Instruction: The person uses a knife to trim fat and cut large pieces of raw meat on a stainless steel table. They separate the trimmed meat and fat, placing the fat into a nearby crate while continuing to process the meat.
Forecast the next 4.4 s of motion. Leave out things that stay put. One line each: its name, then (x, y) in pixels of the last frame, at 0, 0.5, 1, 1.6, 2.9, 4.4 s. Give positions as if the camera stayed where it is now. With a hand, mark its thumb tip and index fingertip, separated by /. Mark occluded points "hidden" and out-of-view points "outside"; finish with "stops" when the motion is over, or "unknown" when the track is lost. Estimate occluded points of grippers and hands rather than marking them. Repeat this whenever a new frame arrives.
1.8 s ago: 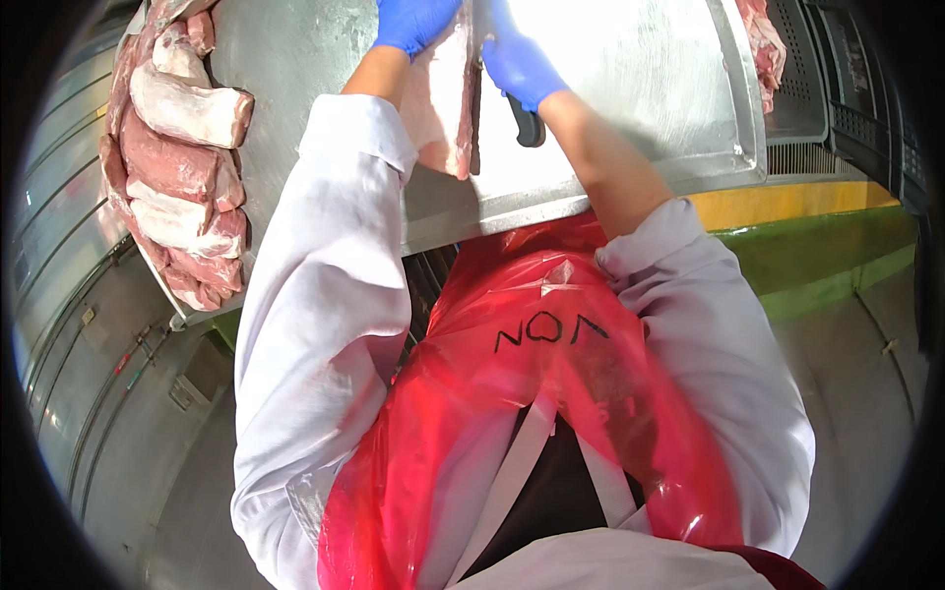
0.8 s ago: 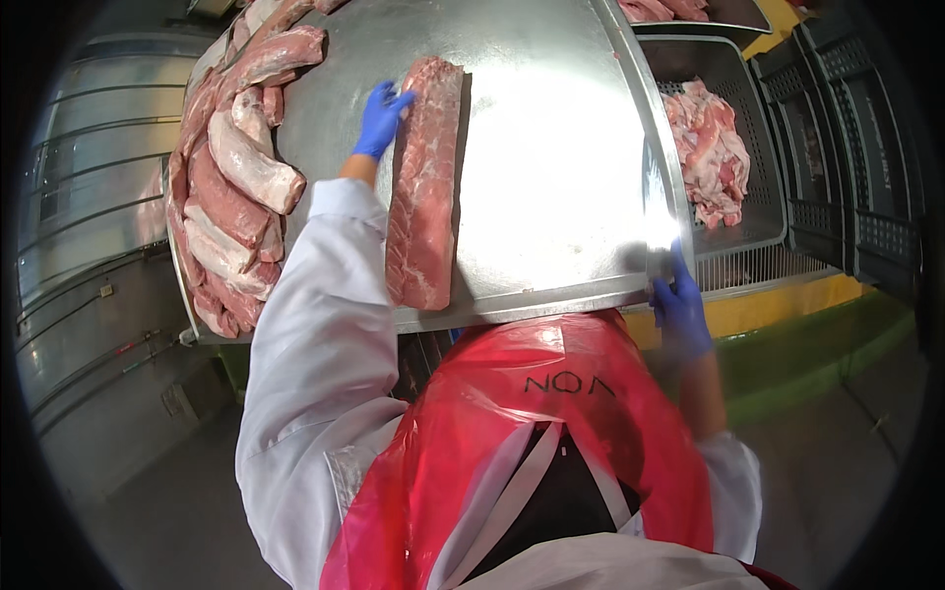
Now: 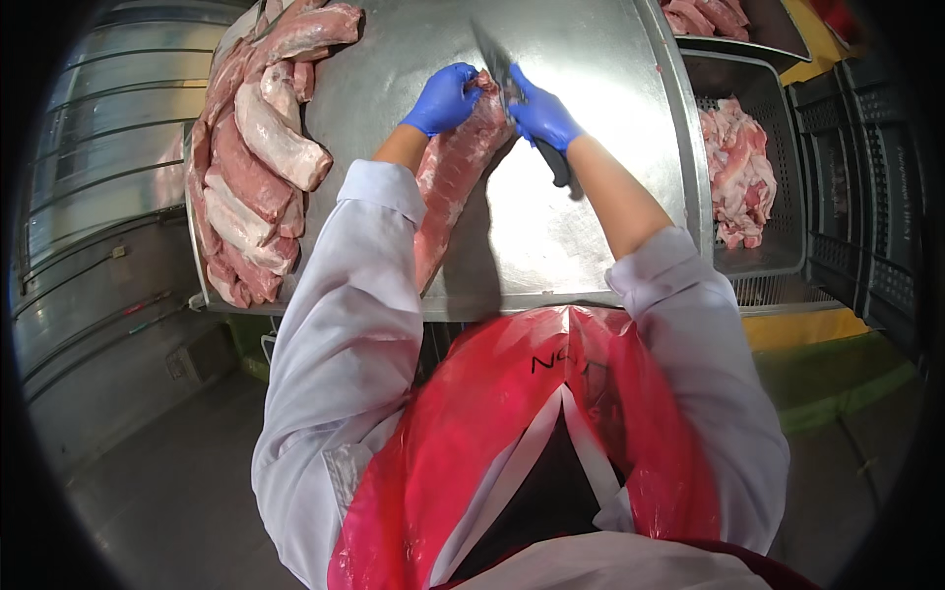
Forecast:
large knife with black handle: (509, 88) (500, 179) (513, 218) (475, 219) (405, 240) (415, 261)
long raw pork loin: (450, 174) (432, 187) (427, 200) (427, 200) (427, 200) (431, 211)
long thin strip of meat: hidden (444, 85) (371, 168) (401, 170) (177, 400) hidden
left hand: (478, 90)/(474, 85) (461, 52)/(462, 56) (354, 150)/(340, 130) (403, 157)/(402, 146) (156, 427)/(150, 417) (407, 256)/(404, 257)
right hand: (518, 114)/(520, 74) (502, 182)/(491, 137) (520, 236)/(511, 185) (469, 208)/(443, 174) (412, 246)/(387, 217) (420, 274)/(412, 235)

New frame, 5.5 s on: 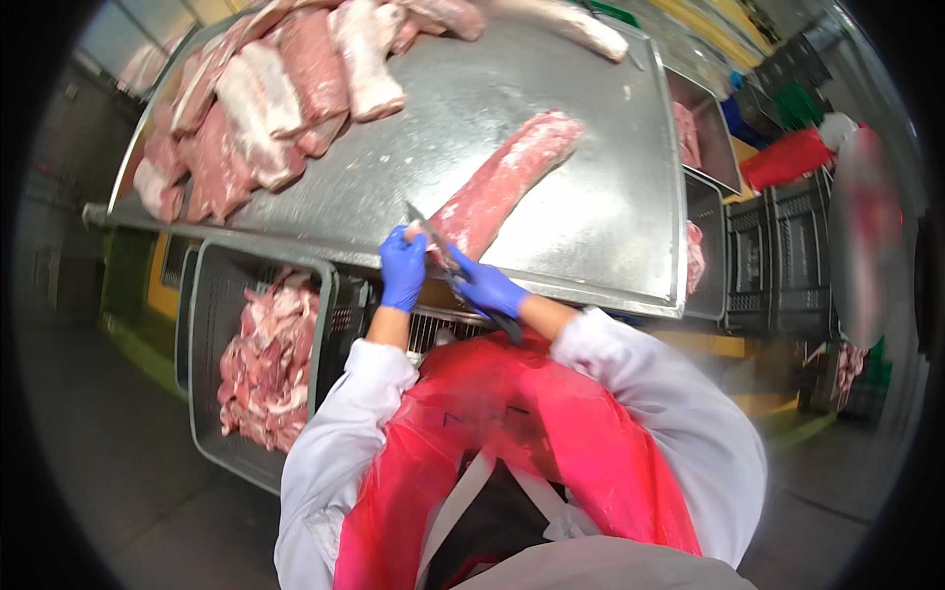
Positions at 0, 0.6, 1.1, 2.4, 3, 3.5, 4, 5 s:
large knife with black handle: (443, 254) (526, 95) (573, 134) (575, 264) (593, 202) (553, 229) (590, 221) (594, 233)
long raw pork loin: (499, 184) (510, 180) (534, 181) (533, 173) (533, 171) (529, 174) (531, 175) (543, 170)
left hand: (422, 236)/(423, 234) (252, 360)/(235, 355) (475, 220)/(458, 179) (461, 207)/(458, 209) (546, 209)/(521, 211) (513, 211)/(514, 213) (524, 207)/(523, 215) (535, 208)/(524, 199)
right hand: (459, 282)/(451, 245) (537, 121)/(536, 95) (579, 149)/(575, 129) (593, 293)/(587, 255) (591, 232)/(604, 193) (558, 245)/(558, 207) (591, 251)/(600, 210) (609, 273)/(605, 230)

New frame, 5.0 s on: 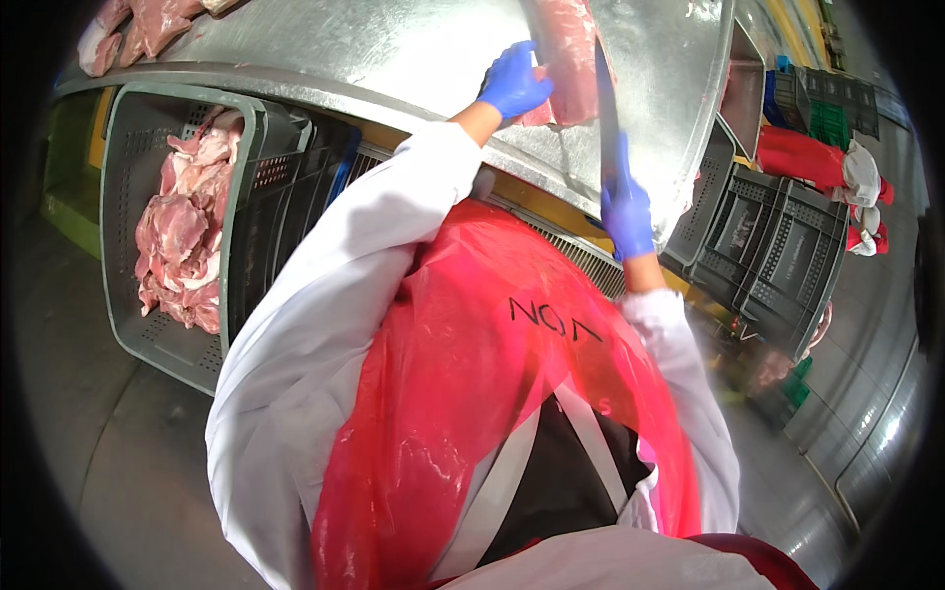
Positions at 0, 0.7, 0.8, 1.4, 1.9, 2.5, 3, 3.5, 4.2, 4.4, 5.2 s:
large knife with black handle: (608, 130) (581, 161) (588, 145) (554, 2) (556, 3) (609, 145) (595, 25) (565, 54) (547, 11) (543, 7) (542, 0)
ragged meat strip with wide flap: hidden hidden hidden (542, 116) (526, 107) (544, 98) (539, 94) (539, 92) (542, 100) (538, 96) (539, 90)
left hand: (543, 75)/(532, 60) (537, 84)/(526, 88) (537, 85)/(527, 89) (541, 99)/(532, 100) (507, 83)/(491, 72) (464, 7)/(448, 5) (559, 43)/(550, 48) (551, 47)/(546, 55) (534, 49)/(529, 56) (533, 48)/(527, 57) (530, 8)/(527, 25)
right hand: (609, 180)/(624, 133) (597, 216)/(597, 167) (597, 200)/(602, 155) (569, 29)/outside (579, 35)/outside (627, 177)/(622, 124) (604, 68)/(605, 23) (580, 84)/(574, 39) (557, 30)/outside (559, 33)/outside (567, 41)/outside

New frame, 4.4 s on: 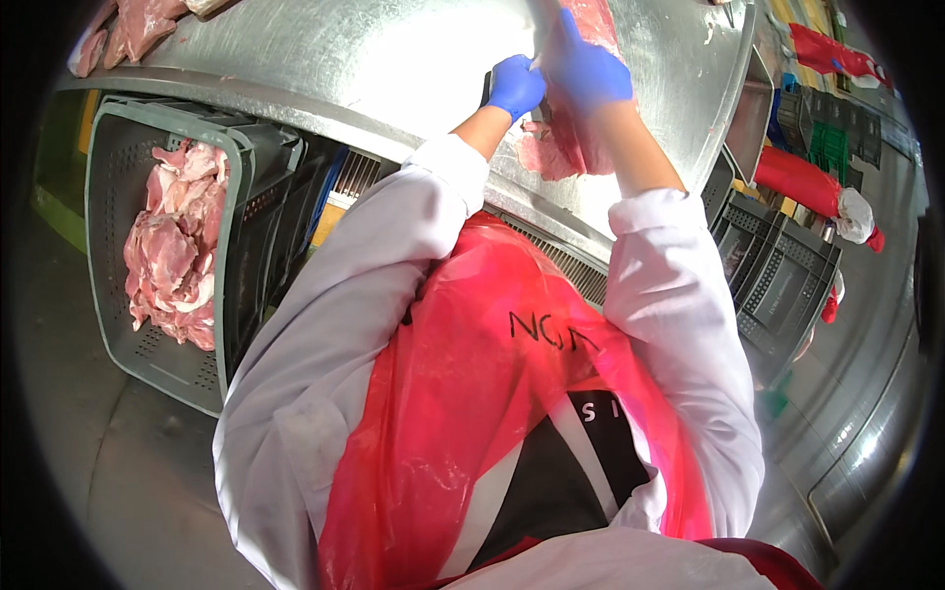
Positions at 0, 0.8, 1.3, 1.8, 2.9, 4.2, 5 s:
large knife with black handle: (557, 27) (557, 21) (603, 188) (593, 135) (605, 226) (610, 309) (656, 94)
long raw pork loin: (594, 37) (594, 37) (594, 37) (594, 37) (594, 37) (640, 70) (595, 63)
ragged meat strip with wide flap: (543, 130) (546, 127) (547, 95) (540, 125) (334, 197) hidden hidden
left hand: (541, 69)/(533, 76) (542, 25)/(537, 42) (477, 8)/(478, 14) (517, 113)/(521, 110) (233, 320)/(223, 286) (617, 61)/(650, 46) (561, 80)/(579, 49)
right hand: (570, 57)/(567, 14) (579, 68)/(578, 17) (620, 254)/(620, 203) (602, 179)/(608, 133) (630, 265)/(623, 235) (587, 314)/(615, 314) (658, 92)/(676, 86)

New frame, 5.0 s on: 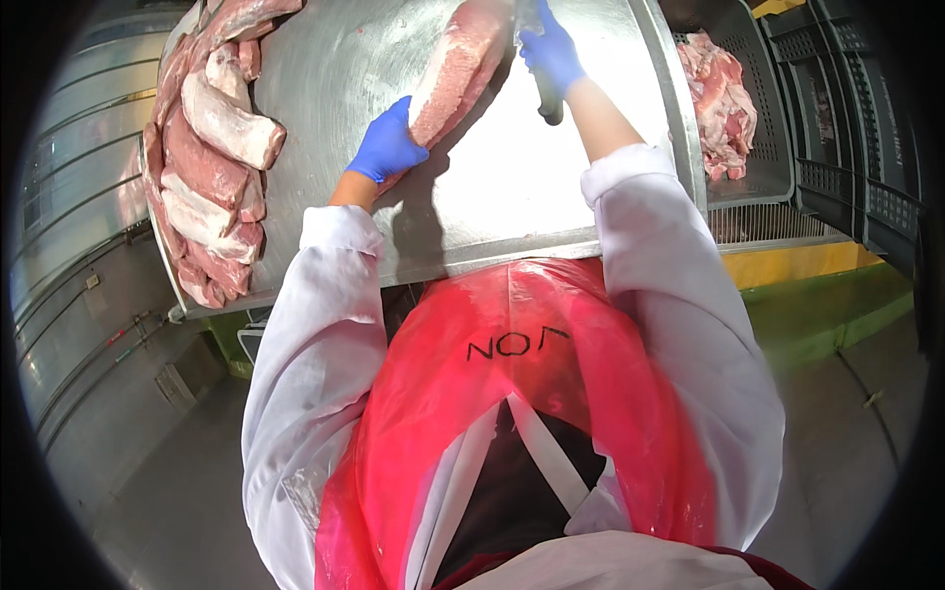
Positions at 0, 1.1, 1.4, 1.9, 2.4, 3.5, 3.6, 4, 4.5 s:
large knife with black handle: (532, 37) (526, 94) (617, 213) (634, 146) (528, 137) (498, 118) (489, 114) (474, 118) (488, 163)
long raw pork loin: (440, 96) (447, 109) (430, 114) (436, 100) (413, 135) (402, 140) stops
fatty meat trimming: hidden hidden hidden hidden (510, 42) (510, 41) (499, 47) (488, 47) outside
left hand: (425, 146)/(419, 104) (428, 151)/(428, 108) (436, 133)/(424, 90) (493, 45)/(471, 39) (527, 50)/(502, 38) (567, 27)/(550, 26) (566, 25)/(548, 25) (564, 8)/(542, 13) (605, 2)/outside
right hand: (522, 37)/(541, 3) (517, 108)/(530, 64) (625, 245)/(632, 194) (619, 152)/(641, 107) (513, 121)/(506, 98) (492, 139)/(496, 111) (489, 135)/(494, 99) (484, 148)/(482, 108) (528, 196)/(509, 153)

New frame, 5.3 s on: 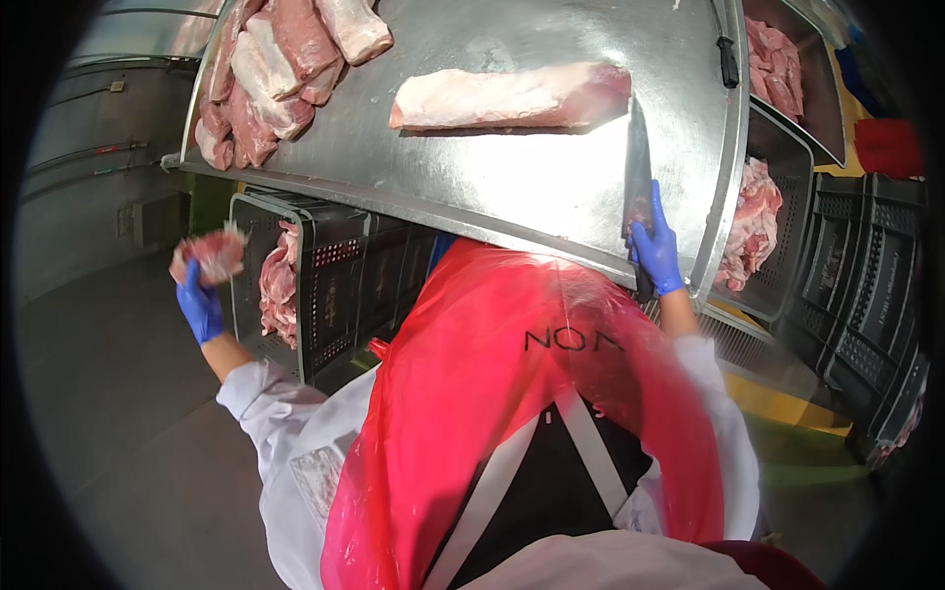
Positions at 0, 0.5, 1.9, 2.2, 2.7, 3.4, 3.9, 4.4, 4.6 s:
large knife with black handle: (638, 192) (579, 117) (599, 210) (633, 125) (550, 108) (574, 114) (536, 143) (523, 89) (505, 116)
long raw pork loin: (511, 97) (511, 97) (510, 79) (519, 75) (525, 72) (512, 76) stops
left hand: (196, 264)/(189, 252) (403, 102)/(384, 88) (491, 82)/(476, 68) (542, 68)/(526, 64) (532, 67)/(525, 71) (476, 79)/(468, 80) (533, 88)/(523, 79) (551, 83)/(546, 76) (556, 86)/(550, 78)
right hand: (634, 224)/(654, 183) (575, 148)/(593, 110) (587, 230)/(616, 194) (617, 152)/(646, 122) (554, 136)/(563, 97) (570, 139)/(587, 103) (532, 149)/(538, 115) (521, 136)/(517, 132) (497, 140)/(513, 113)

